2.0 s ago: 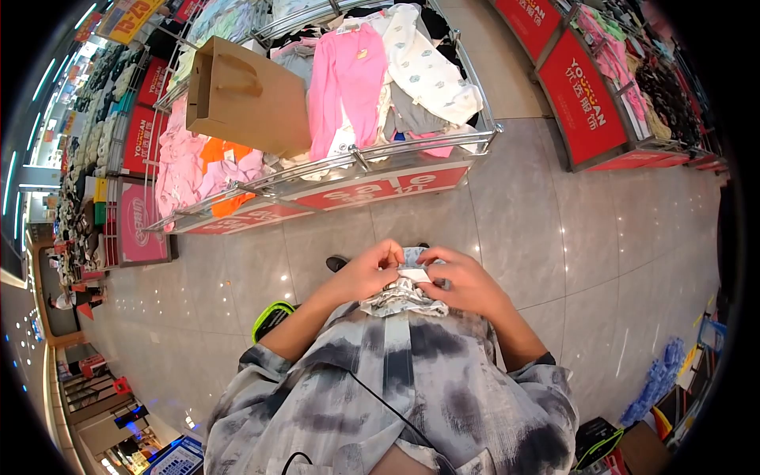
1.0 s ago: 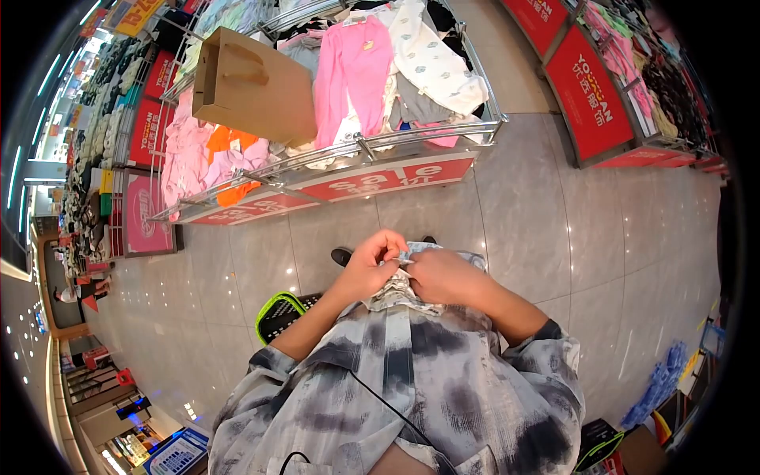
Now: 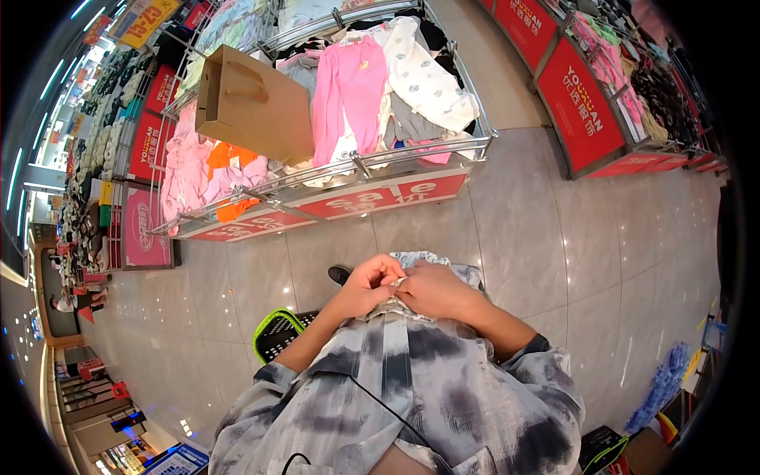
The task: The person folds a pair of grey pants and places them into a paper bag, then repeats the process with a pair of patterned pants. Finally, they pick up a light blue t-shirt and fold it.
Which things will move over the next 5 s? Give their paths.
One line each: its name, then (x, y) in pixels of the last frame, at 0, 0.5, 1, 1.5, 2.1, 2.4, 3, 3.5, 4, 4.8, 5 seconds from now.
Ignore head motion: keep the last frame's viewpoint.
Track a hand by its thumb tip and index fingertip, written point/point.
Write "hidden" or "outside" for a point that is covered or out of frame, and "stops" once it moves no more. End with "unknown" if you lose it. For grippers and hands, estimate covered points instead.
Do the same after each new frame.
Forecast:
white patterned pants: (398, 303) (414, 301) (416, 304) (421, 266) (425, 282) (420, 281) (370, 215) (309, 240) (230, 165) (264, 108) (269, 100)
left hand: (393, 292)/(400, 276) (408, 319)/(416, 289) (393, 329)/(411, 298) (383, 260)/(409, 264) (407, 278)/(403, 257) (400, 293)/(389, 289) (364, 221)/(366, 211) (298, 238)/(306, 230) (206, 218)/(217, 218) (216, 279)/(219, 276) (207, 264)/(211, 261)
right hand: (402, 293)/(405, 294) (443, 309)/(422, 286) (434, 315)/(422, 289) (443, 255)/(434, 257) (437, 272)/(433, 272) (432, 272)/(423, 275) (380, 232)/(393, 196) (300, 248)/(308, 214) (216, 173)/(233, 156) (275, 114)/(286, 111) (260, 97)/(267, 82)

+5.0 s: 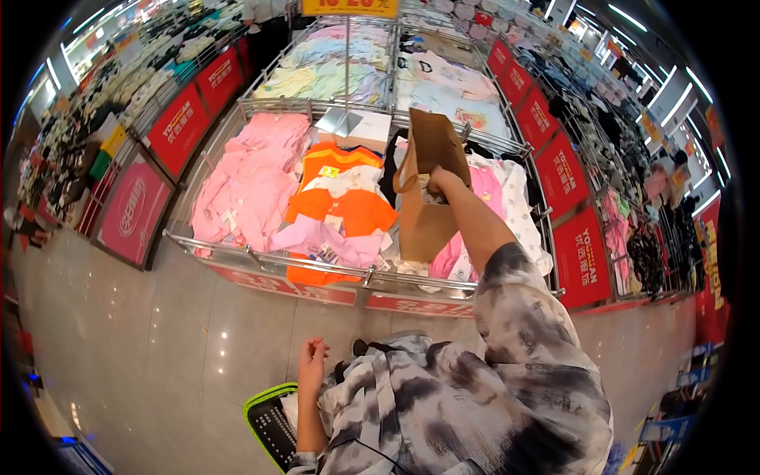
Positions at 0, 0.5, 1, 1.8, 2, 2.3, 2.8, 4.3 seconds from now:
white patterned pants: (432, 194) (522, 105) stops
brown paper bag: (432, 184) (432, 184) (430, 190) (440, 183) (463, 192) (476, 191) (516, 194) (498, 109)
left hand: (321, 344)/(323, 340) (396, 279)/(394, 269) (466, 216)/(470, 190) (485, 174)/(470, 176) (516, 164)/(503, 166) (526, 152)/(515, 151) (561, 157)/(555, 160) (524, 88)/(529, 94)
right hand: (434, 188)/(438, 175) (477, 312)/(474, 307) (454, 463)/(448, 460) (551, 424)/(544, 422) (566, 404)/(560, 404) (592, 372)/(584, 371) (597, 301)/(592, 302) (533, 131)/(531, 135)

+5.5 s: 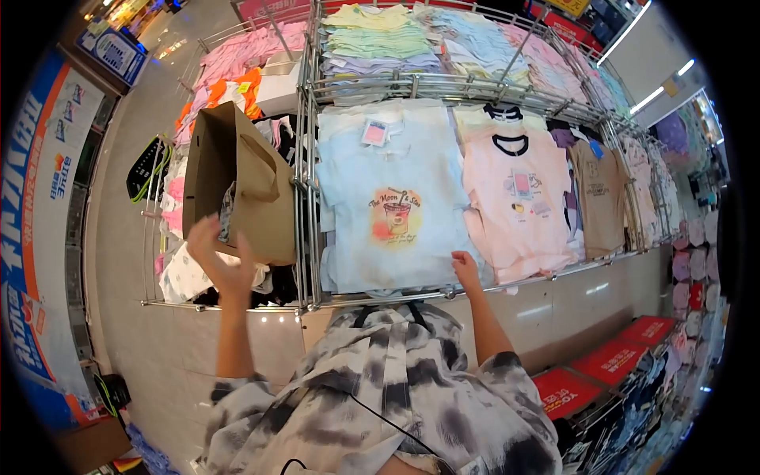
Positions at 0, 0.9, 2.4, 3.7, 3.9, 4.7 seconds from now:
left hand: (238, 235)/(219, 222) (347, 278)/(331, 266) (349, 280)/(343, 278) (357, 284)/(345, 278) stops
right hand: (453, 262)/(453, 253) (454, 269)/(464, 253) (465, 251)/(461, 252) (454, 267)/(452, 273) (453, 266)/(450, 272) (442, 179)/(439, 182)

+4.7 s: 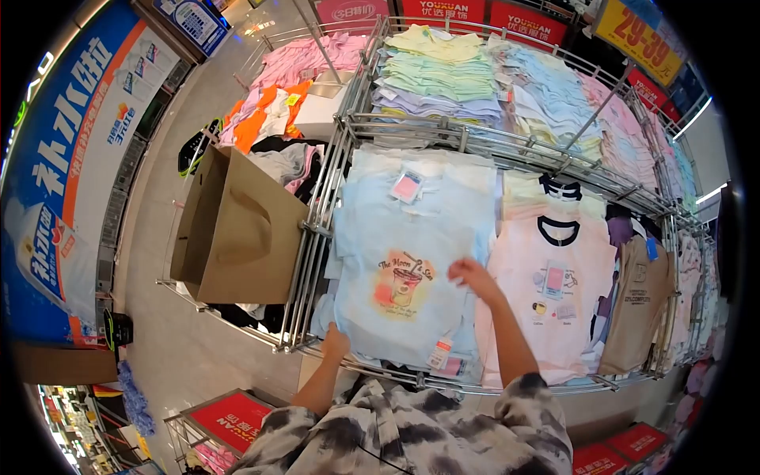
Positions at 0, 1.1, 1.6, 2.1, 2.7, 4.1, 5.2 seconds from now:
left hand: (342, 335)/(334, 327) (343, 332)/(336, 323) (344, 331)/(340, 321) (344, 330)/(342, 323) (339, 330)/(337, 323) (349, 242)/(345, 244) (344, 242)/(338, 234)
right hand: (452, 269)/(450, 269) (405, 174)/(409, 167) (433, 214)/(438, 212) (426, 268)/(421, 270) (424, 312)/(423, 310) (465, 276)/(479, 268) (474, 268)/(478, 271)

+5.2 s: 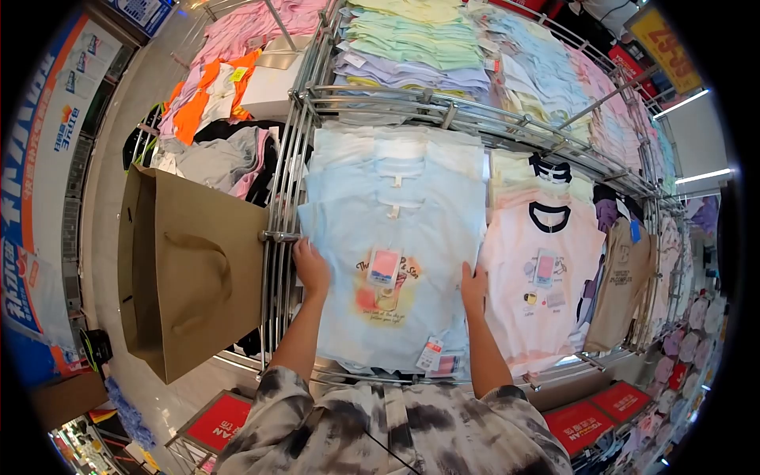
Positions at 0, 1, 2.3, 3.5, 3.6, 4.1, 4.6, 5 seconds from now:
left hand: (315, 247)/(307, 239) (382, 278)/(372, 254) (376, 266)/(378, 255) (419, 275)/(414, 254) (429, 278)/(420, 257) (400, 261)/(396, 261) (374, 275)/(362, 260) (331, 345)/(324, 325)
right hand: (466, 265)/(469, 267) (475, 269)/(468, 268) (477, 266)/(469, 261) (458, 257)/(468, 249) (447, 251)/(452, 242) (405, 218)/(404, 216) (412, 212)/(408, 207) (449, 331)/(452, 323)

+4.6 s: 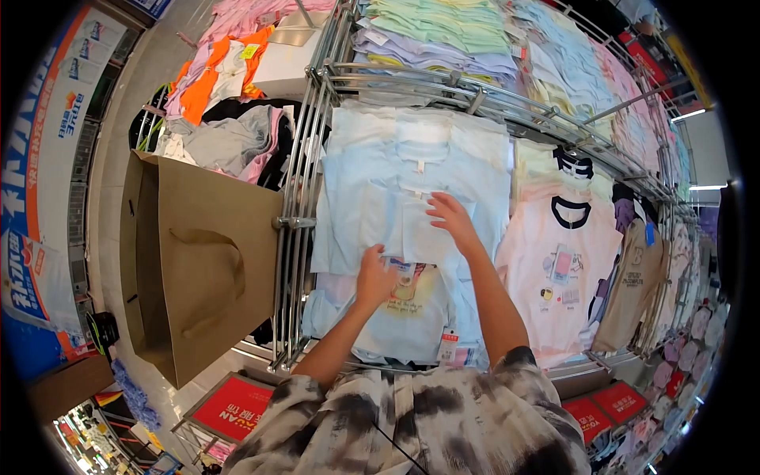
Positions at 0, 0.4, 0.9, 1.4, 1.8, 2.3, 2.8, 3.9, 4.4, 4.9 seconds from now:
light blue t-shirt with drink print: (410, 268) (407, 275) (410, 289) (410, 294) (409, 293) (411, 290) (413, 291) (408, 288) (401, 280) (399, 275)
left hand: (394, 265)/(382, 248) (346, 335)/(339, 315) (352, 351)/(351, 345) (370, 355)/(371, 348) (428, 333)/(422, 324) (448, 340)/(441, 327) (439, 344)/(432, 337) (423, 361)/(415, 349) (436, 347)/(427, 342) (435, 350)/(426, 344)
right hand: (438, 201)/(433, 195) (466, 324)/(469, 316) (447, 346)/(455, 340) (430, 355)/(436, 348) (427, 365)/(427, 357) (429, 368)/(428, 361) (426, 366)/(424, 359) (443, 286)/(441, 280) (416, 222)/(401, 214) (402, 208)/(403, 203)

